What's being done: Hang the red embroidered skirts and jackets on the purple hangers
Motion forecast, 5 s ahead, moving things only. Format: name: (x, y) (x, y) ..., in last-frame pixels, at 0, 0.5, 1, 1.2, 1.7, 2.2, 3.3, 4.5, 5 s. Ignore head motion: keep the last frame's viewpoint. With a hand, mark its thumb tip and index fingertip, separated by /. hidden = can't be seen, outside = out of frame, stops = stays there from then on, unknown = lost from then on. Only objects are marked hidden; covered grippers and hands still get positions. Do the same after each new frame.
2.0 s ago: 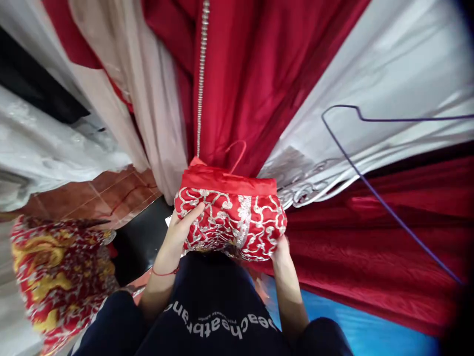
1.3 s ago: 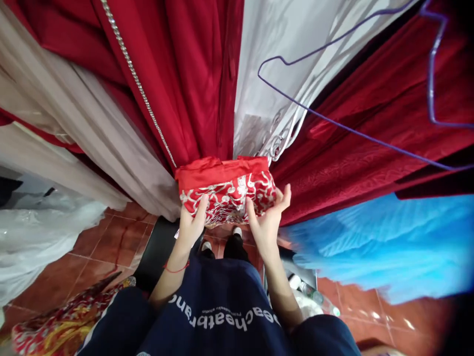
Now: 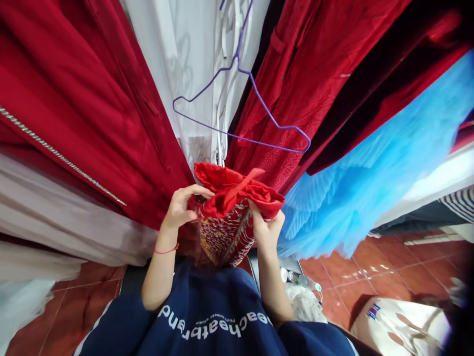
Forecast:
red embroidered skirt: (231, 213) (244, 197) (249, 211) (248, 206) (242, 198) (233, 197) (210, 197) (233, 204) (221, 189)
left hand: (198, 206)/(206, 193) (216, 162)/(210, 180) (232, 156)/(227, 173) (232, 152)/(227, 168) (226, 148)/(221, 162) (212, 149)/(208, 161) (178, 141)/(177, 153) (172, 165)/(170, 161) unknown
right hand: (248, 201)/(248, 206) (258, 180)/(256, 178) (270, 189)/(274, 168) (249, 203)/(261, 170) (251, 187)/(252, 175) (252, 197)/(249, 196) (239, 206)/(237, 193) (273, 170)/(280, 169) (269, 155)/(265, 164)

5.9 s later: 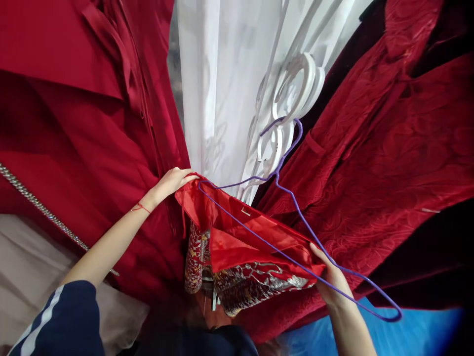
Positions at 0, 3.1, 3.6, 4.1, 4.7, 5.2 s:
red embroidered skirt: (244, 252) (288, 272) (297, 274) (281, 276) (274, 283) (253, 269)
purple wire hanger: (278, 213) (299, 211) (279, 200) (279, 215) (282, 221) (273, 213)
left hand: (196, 176)/(193, 178) (223, 219)/(217, 218) (205, 212)/(194, 203) (202, 220)/(192, 211) (184, 215)/(186, 205) (179, 214)/(190, 204)

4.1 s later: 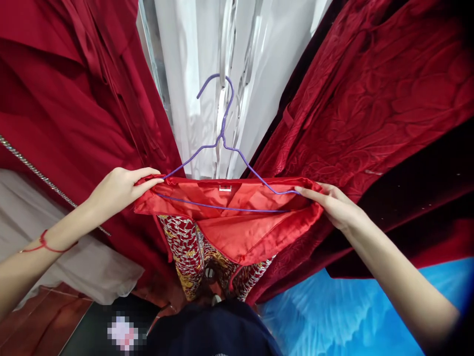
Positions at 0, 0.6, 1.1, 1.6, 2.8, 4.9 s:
red embroidered skirt: (226, 232) (211, 233) (202, 225) (207, 226) (210, 232) (199, 235)
purple wire hanger: (224, 176) (219, 178) (217, 173) (217, 173) (226, 164) (227, 163)
left hand: (160, 180)/(158, 177) (136, 171)/(144, 165) (134, 171)/(149, 166) (139, 184)/(147, 166) (172, 166)/(172, 171) (189, 190)/(179, 165)
right hand: (293, 187)/(293, 188) (287, 193)/(287, 182) (265, 207)/(248, 192) (252, 214)/(250, 192) (210, 171)/(216, 175) unknown

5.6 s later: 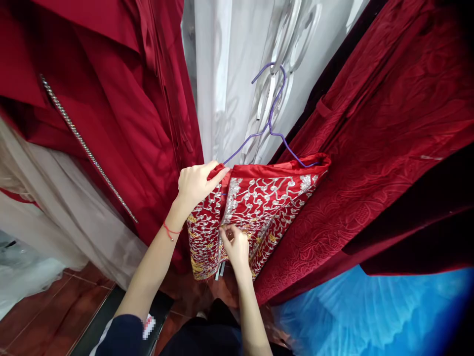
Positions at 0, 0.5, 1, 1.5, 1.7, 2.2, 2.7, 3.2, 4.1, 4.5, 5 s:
red embroidered skirt: (244, 213) (245, 214) (247, 215) (243, 218) (244, 218) (237, 207) (238, 208) (242, 206) (234, 208) stops
left hand: (227, 169)/(215, 174) (229, 172)/(216, 174) (236, 176)/(215, 178) (235, 176)/(216, 178) (230, 178)/(217, 167) (207, 239)/(206, 239) (207, 235)/(210, 231) (214, 235)/(216, 234) (216, 238)/(218, 239) (215, 237)/(216, 241) (205, 209)/(200, 200)
right hand: (222, 226)/(223, 232) (220, 225)/(219, 229) (219, 234)/(218, 241) (222, 233)/(219, 238) (223, 233)/(220, 240) (213, 238)/(214, 247) (211, 235)/(208, 238) (215, 222)/(212, 222) (224, 180)/(219, 186) (220, 189)/(214, 193) (228, 174)/(231, 169)

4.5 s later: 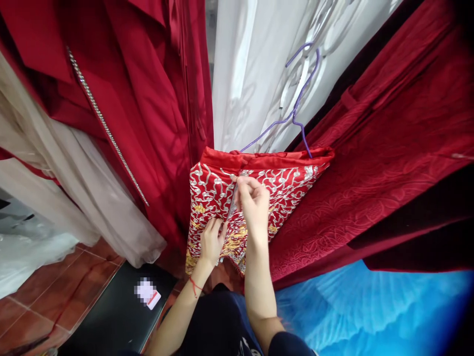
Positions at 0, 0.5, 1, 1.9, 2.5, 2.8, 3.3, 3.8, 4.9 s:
red embroidered skirt: (248, 198) (249, 197) (254, 200) (244, 197) (244, 196) (245, 192) (256, 189) (264, 187) (263, 190)
left hand: (225, 222)/(224, 226) (221, 193)/(216, 185) (237, 174)/(231, 169) (210, 219)/(213, 216) (209, 214)/(217, 211) (233, 227)/(235, 222) (242, 214)/(241, 214) (246, 214)/(241, 221) (245, 213)/(243, 220)
right hand: (238, 175)/(231, 179) (247, 161)/(250, 155) (241, 172)/(240, 169) (214, 231)/(213, 216) (212, 257)/(204, 243) (223, 273)/(211, 274) (239, 226)/(236, 217) (259, 213)/(256, 202) (271, 226)/(272, 233)

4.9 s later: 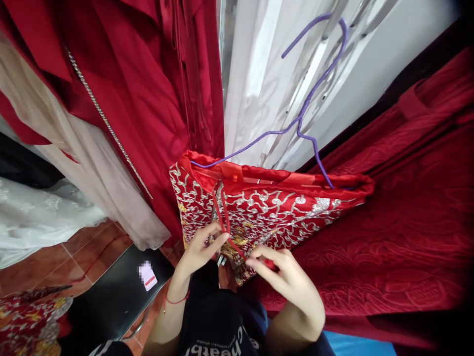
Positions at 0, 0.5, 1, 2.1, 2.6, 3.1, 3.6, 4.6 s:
left hand: (228, 235)/(225, 241) (220, 245)/(217, 254) (213, 251)/(209, 262) (154, 228)/(156, 228) (135, 193)/(133, 195) (211, 196)/(209, 191) (212, 167)/(215, 166) (190, 180)/(191, 175)
right hand: (248, 262)/(251, 269) (223, 219)/(217, 218) (239, 226)/(234, 224) (294, 219)/(294, 207) (348, 212)/(347, 206) (237, 204)/(236, 199) (231, 170)/(231, 172) (224, 215)/(217, 195)

